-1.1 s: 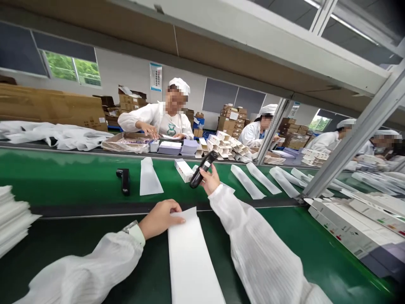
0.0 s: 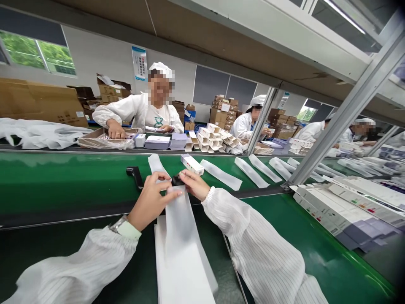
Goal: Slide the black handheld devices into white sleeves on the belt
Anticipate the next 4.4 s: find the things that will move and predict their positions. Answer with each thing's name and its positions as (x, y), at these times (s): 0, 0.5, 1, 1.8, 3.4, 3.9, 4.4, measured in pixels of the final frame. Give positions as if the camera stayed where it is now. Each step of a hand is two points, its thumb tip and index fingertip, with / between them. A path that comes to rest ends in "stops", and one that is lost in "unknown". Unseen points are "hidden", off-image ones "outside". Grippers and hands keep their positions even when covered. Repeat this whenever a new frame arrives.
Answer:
white sleeve: (182, 232) (204, 172) (257, 166) stops
black handheld device: (135, 177) (135, 177) (163, 175) (188, 178) hidden hidden hidden
white sleeve: hidden (181, 253) (176, 241) (182, 265) hidden hidden (217, 165)
left hand: (182, 191)/(171, 198) (175, 202)/(169, 196) (170, 221)/(163, 220) (174, 208)/(174, 208) unknown
right hand: (180, 174)/(177, 175) (213, 140)/(206, 147) (165, 173)/(168, 167) (187, 176)/(197, 154) unknown

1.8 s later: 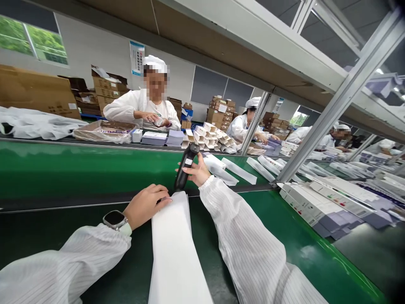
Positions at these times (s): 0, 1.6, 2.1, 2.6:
white sleeve: (177, 249) hidden hidden (212, 162)

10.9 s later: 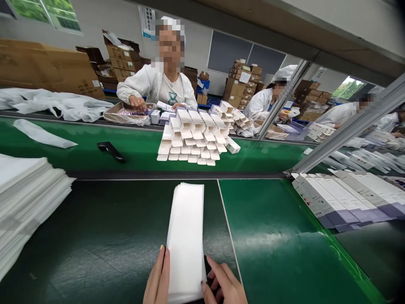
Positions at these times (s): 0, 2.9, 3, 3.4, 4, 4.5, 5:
black handheld device: (111, 151) (164, 151) (175, 149) (194, 149) (196, 136) hidden hidden
white sleeve: hidden hidden hidden (179, 224) (181, 206) (164, 178) (196, 162)

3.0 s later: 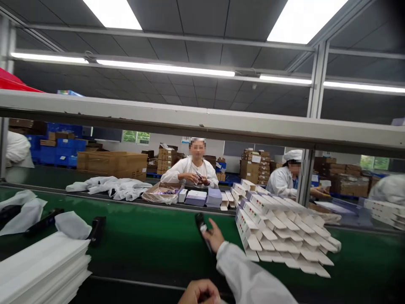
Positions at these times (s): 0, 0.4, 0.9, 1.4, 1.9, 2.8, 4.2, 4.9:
black handheld device: (204, 230) (230, 231) (232, 214) hidden hidden hidden hidden hidden
white sleeve: hidden hidden outside (236, 270) (236, 252) (355, 267) stops
black handheld device: (97, 230) (97, 230) (97, 230) (97, 230) (97, 230) (97, 230) (183, 233) (239, 255)
left hand: (223, 294)/(218, 301) (224, 270)/(222, 279) (236, 224)/(234, 224) (222, 204)/(221, 205) unknown
right hand: (203, 230)/(208, 214) (236, 224)/(244, 203) (240, 224)/(234, 215) (227, 261)/(217, 226) (239, 232)/(243, 227) outside/(222, 293) (189, 245)/(188, 234) (239, 239)/(233, 239)

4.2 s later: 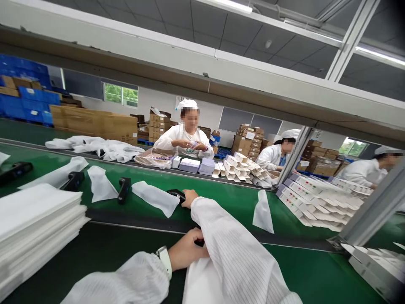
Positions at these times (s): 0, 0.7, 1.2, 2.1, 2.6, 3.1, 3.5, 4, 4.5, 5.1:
black handheld device: (178, 195) (271, 233) hidden hidden hidden hidden hidden hidden hidden hidden
white sleeve: (201, 280) (243, 301) (242, 242) (320, 221) stops
black handheld device: (123, 189) (123, 189) (123, 189) (123, 189) (123, 189) (187, 194) (236, 204) (240, 208) hidden hidden
white sleeve: hidden hidden hidden outside (228, 303) (230, 284) (239, 289) hidden (232, 207) (277, 205)
white sleeve: hidden hidden hidden hidden hidden hidden hidden hidden (210, 278) (211, 290)
left hand: (220, 253)/(221, 248) (224, 222)/(221, 227) (242, 206)/(237, 186) (214, 240)/(216, 240) (216, 239)/(202, 247) (216, 241)/(206, 246) (220, 232)/(215, 236) (225, 207)/(223, 212) (205, 216)/(205, 207) (209, 238)/(206, 243)
right hand: (183, 205)/(183, 196) (232, 202)/(226, 201) (234, 210)/(227, 203) (209, 252)/(209, 245) (220, 238)/(221, 243) (184, 202)/(189, 191) (227, 206)/(235, 188) (237, 198)/(230, 195) (225, 195)/(223, 191) (209, 238)/(208, 231)

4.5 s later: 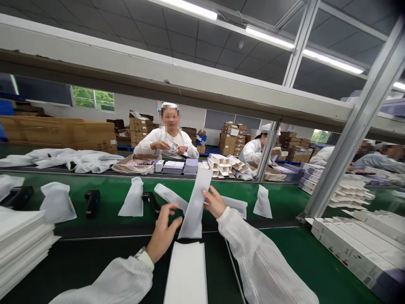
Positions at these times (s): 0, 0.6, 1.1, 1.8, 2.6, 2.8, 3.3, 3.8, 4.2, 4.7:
white sleeve: (196, 203) (233, 195) stops
black handheld device: (152, 203) (152, 203) (152, 203) (200, 196) hidden hidden hidden hidden hidden hidden
white sleeve: (187, 272) (186, 281) (186, 276) (186, 260) (210, 201) (208, 199) (214, 195) stops
black handheld device: (92, 203) (92, 203) (92, 203) (92, 203) (92, 203) (92, 203) (92, 203) (92, 203) (193, 192) (210, 214)
white sleeve: hidden hidden hidden hidden (185, 270) (189, 266) (187, 270) (183, 259) (186, 271) (201, 274)
left hand: (181, 215)/(182, 207) (187, 235)/(185, 241) (193, 239)/(182, 249) (189, 229)/(186, 238) (189, 210)/(192, 208) (188, 241)/(183, 240) (191, 242)/(194, 228) (193, 239)/(182, 244) (192, 234)/(188, 239) (202, 210)/(200, 214)
right hand: (202, 192)/(200, 189) (188, 235)/(188, 229) (198, 245)/(200, 247) (201, 192)/(206, 182) (216, 176)/(210, 179) (209, 180)/(208, 178) (194, 241)/(194, 240) (189, 213)/(189, 214) (191, 196)/(197, 183) (207, 206)/(202, 207)

